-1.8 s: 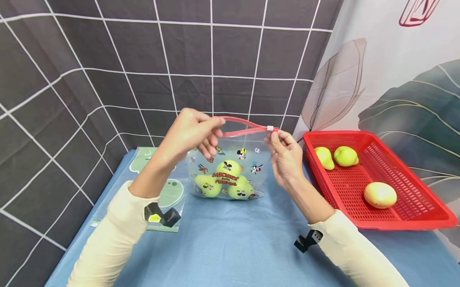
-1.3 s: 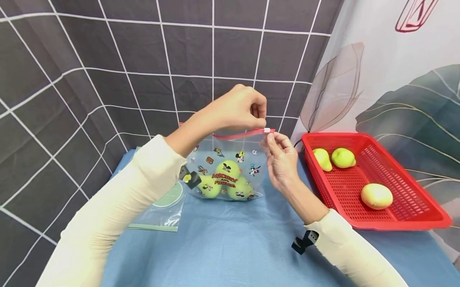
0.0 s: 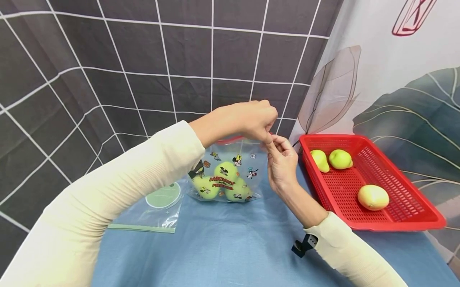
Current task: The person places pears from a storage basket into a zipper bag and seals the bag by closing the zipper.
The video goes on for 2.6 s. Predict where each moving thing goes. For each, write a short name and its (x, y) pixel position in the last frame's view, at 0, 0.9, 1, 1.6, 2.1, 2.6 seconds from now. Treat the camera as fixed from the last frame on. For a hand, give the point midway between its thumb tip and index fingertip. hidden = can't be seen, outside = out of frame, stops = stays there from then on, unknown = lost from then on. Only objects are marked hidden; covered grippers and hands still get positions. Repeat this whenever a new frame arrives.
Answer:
left hand: (268, 136) (262, 134) (260, 134) (244, 132) (227, 130) (213, 130)

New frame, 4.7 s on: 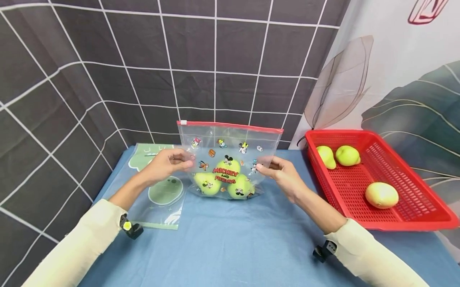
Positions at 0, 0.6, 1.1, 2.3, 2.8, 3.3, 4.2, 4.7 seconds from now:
Mickey zipper bag with three pears: (228, 162) (224, 167) (217, 159) (147, 174) stops
clear zipper bag with green print: (149, 191) (149, 191) (149, 191) (149, 191) (149, 191) (149, 191) (149, 191) (147, 215)
left hand: (195, 163) (188, 167) (180, 156) unknown
right hand: (260, 164) (265, 170) (261, 161) (184, 175) (181, 179) (206, 185) (178, 213) (180, 215)

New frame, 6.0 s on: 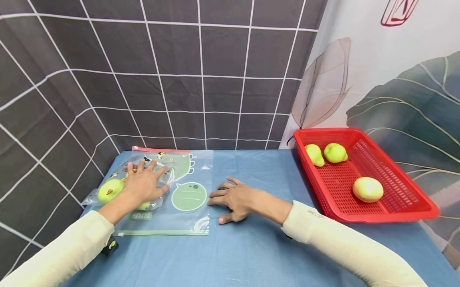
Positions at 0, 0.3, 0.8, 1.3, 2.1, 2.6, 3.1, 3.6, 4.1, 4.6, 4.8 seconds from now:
clear zipper bag with green print: (175, 192) (189, 191) (206, 193) (207, 193) stops
left hand: (170, 176) (168, 177) (169, 177) (177, 176) (173, 175) (190, 186) (205, 207) (206, 225) (208, 236) (205, 233) (203, 232)
right hand: (214, 213) (233, 214) (248, 214) (247, 212) (254, 214) (259, 186) (291, 147) (318, 140) (332, 145) (340, 151) (340, 151)

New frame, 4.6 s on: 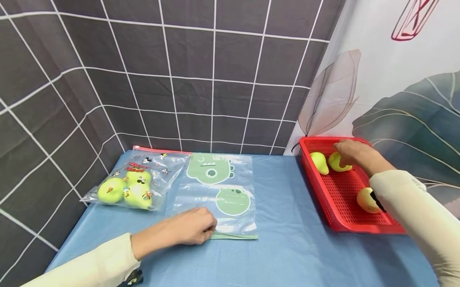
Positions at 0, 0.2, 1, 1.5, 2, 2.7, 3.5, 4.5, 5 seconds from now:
clear zipper bag with green print: (216, 195) (216, 194) (216, 194) (217, 193) (218, 190) (223, 188) (225, 190) (227, 183) (229, 179)
round green pear: (339, 162) (340, 162) (340, 164) (343, 164) (349, 156) (338, 137) (316, 124) (292, 114) (279, 112)
left hand: (209, 235) (208, 234) (208, 234) (209, 233) (214, 222) (221, 203) (235, 186) (248, 154) (247, 146)
right hand: (344, 159) (345, 160) (345, 168) (350, 166) (354, 159) (342, 138) (320, 124) (296, 111) (284, 109)

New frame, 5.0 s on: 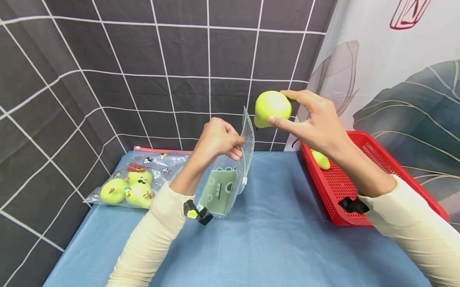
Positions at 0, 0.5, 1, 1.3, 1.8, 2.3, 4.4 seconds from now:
clear zipper bag with green print: (228, 177) (230, 174) (233, 172) (237, 167) (238, 162) (242, 156) (237, 159)
round green pear: (273, 108) (262, 117) (264, 122) (258, 144) (236, 168) (235, 171) (234, 173)
left hand: (245, 143) (247, 141) (247, 137) (249, 133) (246, 123) (248, 115) (238, 114)
right hand: (279, 105) (268, 114) (269, 119) (271, 118) (287, 110) (304, 114) unknown

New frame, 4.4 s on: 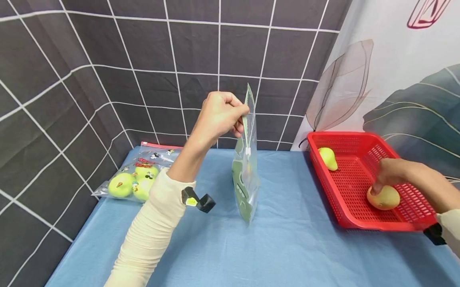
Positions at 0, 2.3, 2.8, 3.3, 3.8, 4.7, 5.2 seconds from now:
pale yellow pear: hidden hidden (358, 153) (350, 136) (341, 113) (301, 93) (285, 101)
left hand: (248, 112) (248, 116) (250, 115) (253, 112) (257, 112) stops

